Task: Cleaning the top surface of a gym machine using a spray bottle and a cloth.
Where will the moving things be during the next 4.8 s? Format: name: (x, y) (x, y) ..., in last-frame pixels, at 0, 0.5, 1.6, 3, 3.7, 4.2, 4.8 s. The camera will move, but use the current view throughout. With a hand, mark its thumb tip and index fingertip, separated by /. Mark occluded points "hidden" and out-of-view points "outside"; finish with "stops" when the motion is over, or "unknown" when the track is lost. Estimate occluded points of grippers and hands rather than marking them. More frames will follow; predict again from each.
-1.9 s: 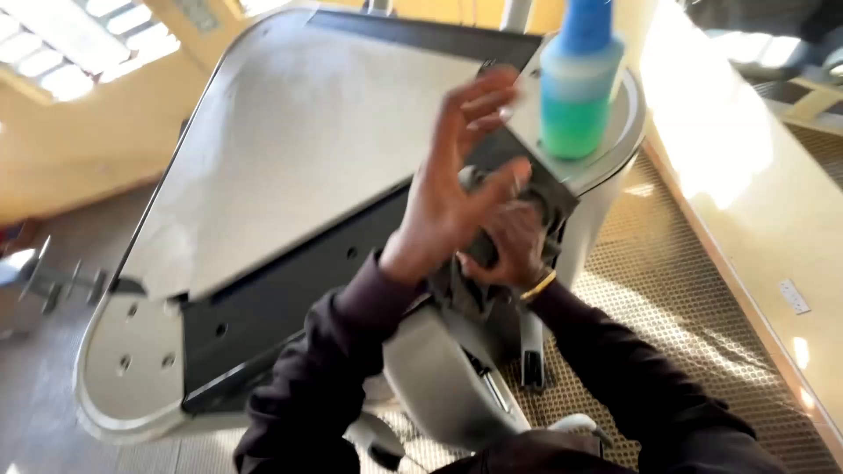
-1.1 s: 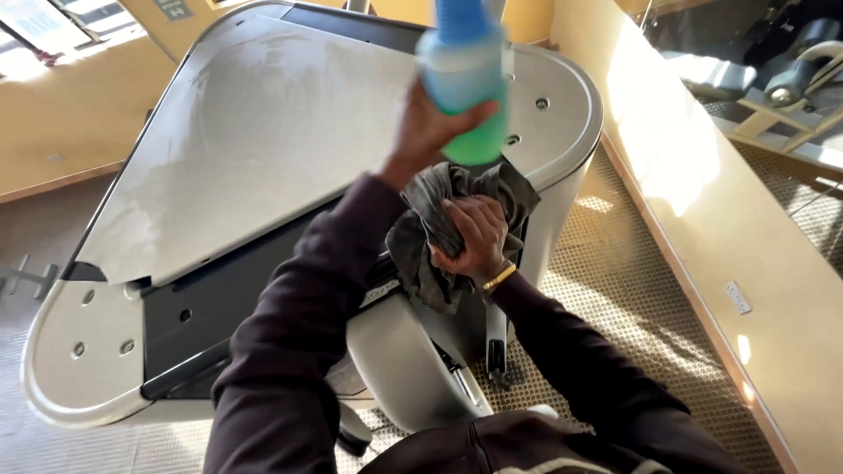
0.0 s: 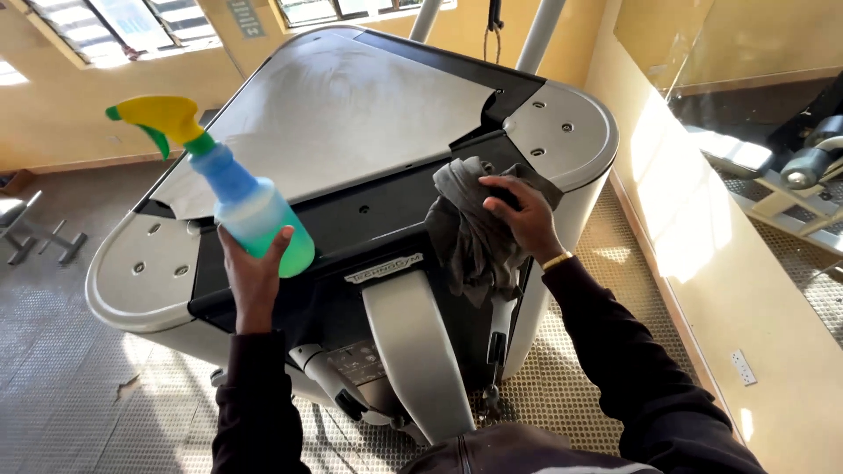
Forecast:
dark grey cleaning cloth: (474, 224) (544, 277) (546, 338) (578, 120) (578, 229) (587, 222) (580, 228)
left hand: (292, 228)/(227, 210) (355, 318)/(349, 303) (515, 314)/(516, 309) (438, 183)/(430, 194) stops
right hand: (483, 204)/(483, 179) (576, 224)/(573, 227) (594, 292)/(592, 303) (572, 120)/(562, 116) (571, 118)/(566, 119) (572, 120)/(567, 123) (588, 123)/(576, 121)

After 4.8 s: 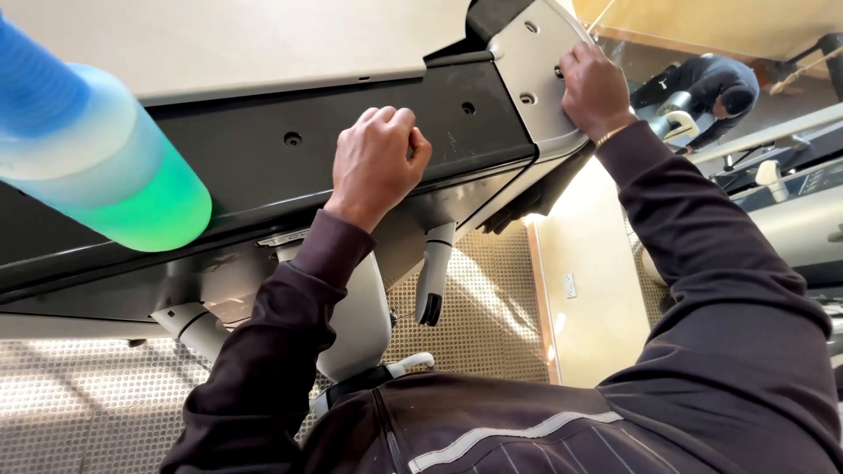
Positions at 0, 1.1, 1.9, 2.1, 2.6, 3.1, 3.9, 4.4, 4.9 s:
dark grey cleaning cloth: (537, 195) (543, 191) (547, 180) (543, 188) (564, 89) (560, 182) (554, 187) (556, 184) (550, 188)
left hand: (412, 134)/(400, 149) (383, 157)/(369, 183) (381, 164)/(370, 183) (383, 166)/(372, 190) (378, 162)/(366, 183) (378, 157)/(368, 178) (367, 155)/(356, 176) stops
right hand: (582, 76)/(568, 69) (535, 18)/(533, 16) (545, 7)/(546, 3) (541, 19)/(546, 22) (537, 97)/(540, 85) (522, 105)/(526, 100) (534, 95)/(538, 99) (526, 98)/(524, 99) (529, 93)/(530, 95)

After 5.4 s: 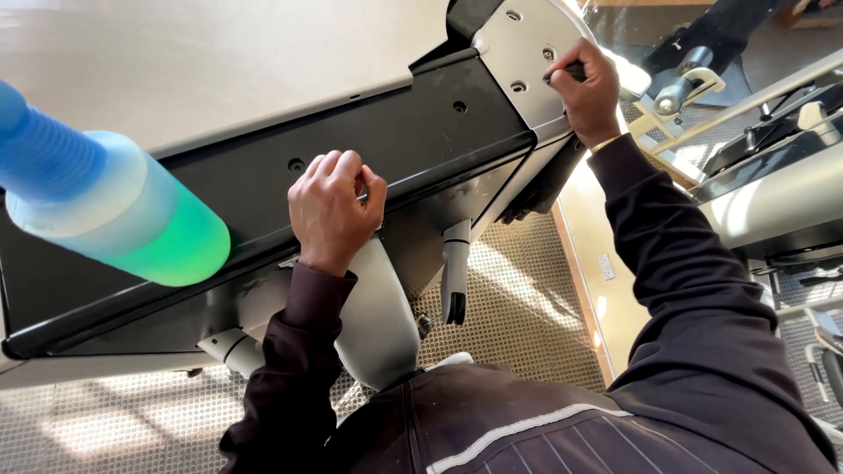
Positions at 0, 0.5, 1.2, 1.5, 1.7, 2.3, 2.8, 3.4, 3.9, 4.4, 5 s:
dark grey cleaning cloth: (548, 184) (599, 166) (549, 309) (504, 356) (494, 345) (553, 206) (522, 10) (529, 184) (538, 1) (533, 2) (581, 25)
left hand: (363, 173)/(352, 193) (370, 178)/(358, 195) (535, 303)/(506, 306) (573, 294)/(550, 300) (539, 256)/(523, 261) (372, 175)/(350, 197) (364, 171)/(347, 191) (358, 168)/(345, 193) (361, 171)/(348, 196) (364, 169)/(350, 195) (372, 166)/(354, 190)
right hand: (554, 72)/(557, 74) (708, 83)/(706, 80) (675, 218)/(683, 215) (530, 304)/(548, 247) (514, 280)/(535, 237) (590, 5)/outside (502, 16)/(505, 5) outside outside outside outside

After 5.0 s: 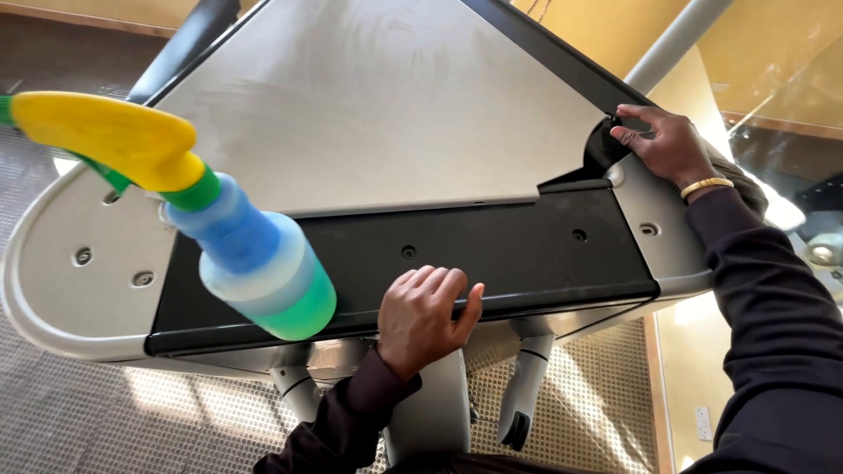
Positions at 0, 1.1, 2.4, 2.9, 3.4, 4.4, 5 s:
dark grey cleaning cloth: (738, 184) (708, 155) hidden (658, 460) (725, 361) (650, 178) (620, 107)
left hand: (480, 286)/(455, 302) (487, 285)/(462, 298) (494, 299)/(457, 301) (649, 415)/(635, 403) (541, 328)/(524, 282) (482, 289)/(435, 190) (495, 321)/(448, 229)
right hand: (615, 130)/(618, 110) (598, 120)/(575, 105) unknown

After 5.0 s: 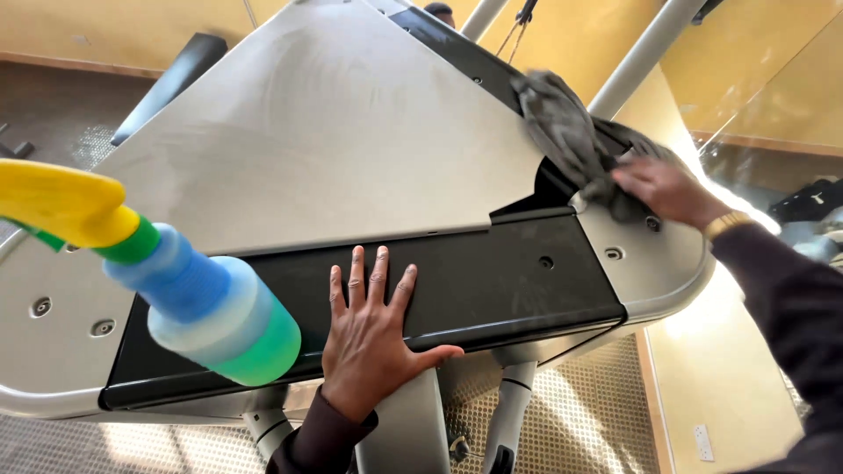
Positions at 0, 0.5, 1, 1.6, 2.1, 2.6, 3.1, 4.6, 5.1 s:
dark grey cleaning cloth: (580, 138) (535, 98) (460, 72) (598, 172) (574, 197) (597, 221) (565, 306) (595, 189) (589, 190)
left hand: (463, 357)/(412, 267) (461, 330)/(413, 263) (427, 283)/(391, 248) (438, 316)/(408, 280) (431, 314)/(399, 287) (444, 313)/(407, 282) (441, 328)/(407, 278) (443, 315)/(402, 284) (439, 309)/(406, 282)
right hand: (616, 178)/(609, 176) (542, 87)/(529, 80) (462, 77)/(450, 66) (605, 177)/(581, 162) (599, 205)/(574, 193) (630, 247)/(638, 233) (490, 347)/(466, 315) (617, 168)/(631, 148) (614, 170)/(617, 157)

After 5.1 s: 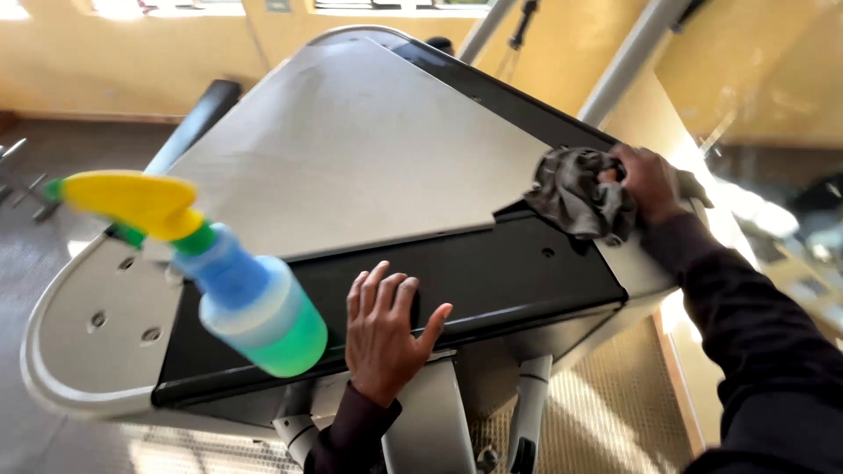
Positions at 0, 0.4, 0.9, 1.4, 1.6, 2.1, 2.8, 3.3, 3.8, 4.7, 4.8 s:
dark grey cleaning cloth: (586, 192) (587, 194) (590, 190) (578, 192) (571, 188) (567, 193) (630, 176) (812, 253) (676, 222) (663, 216) (658, 214)
right hand: (608, 172)/(610, 159) (619, 172)/(619, 156) (610, 169)/(608, 154) (604, 176)/(602, 157) (599, 164)/(603, 160) (610, 173)/(613, 156) (715, 147)/(697, 131) outside (647, 219)/(660, 207) (652, 211)/(665, 200) (651, 209)/(664, 197)

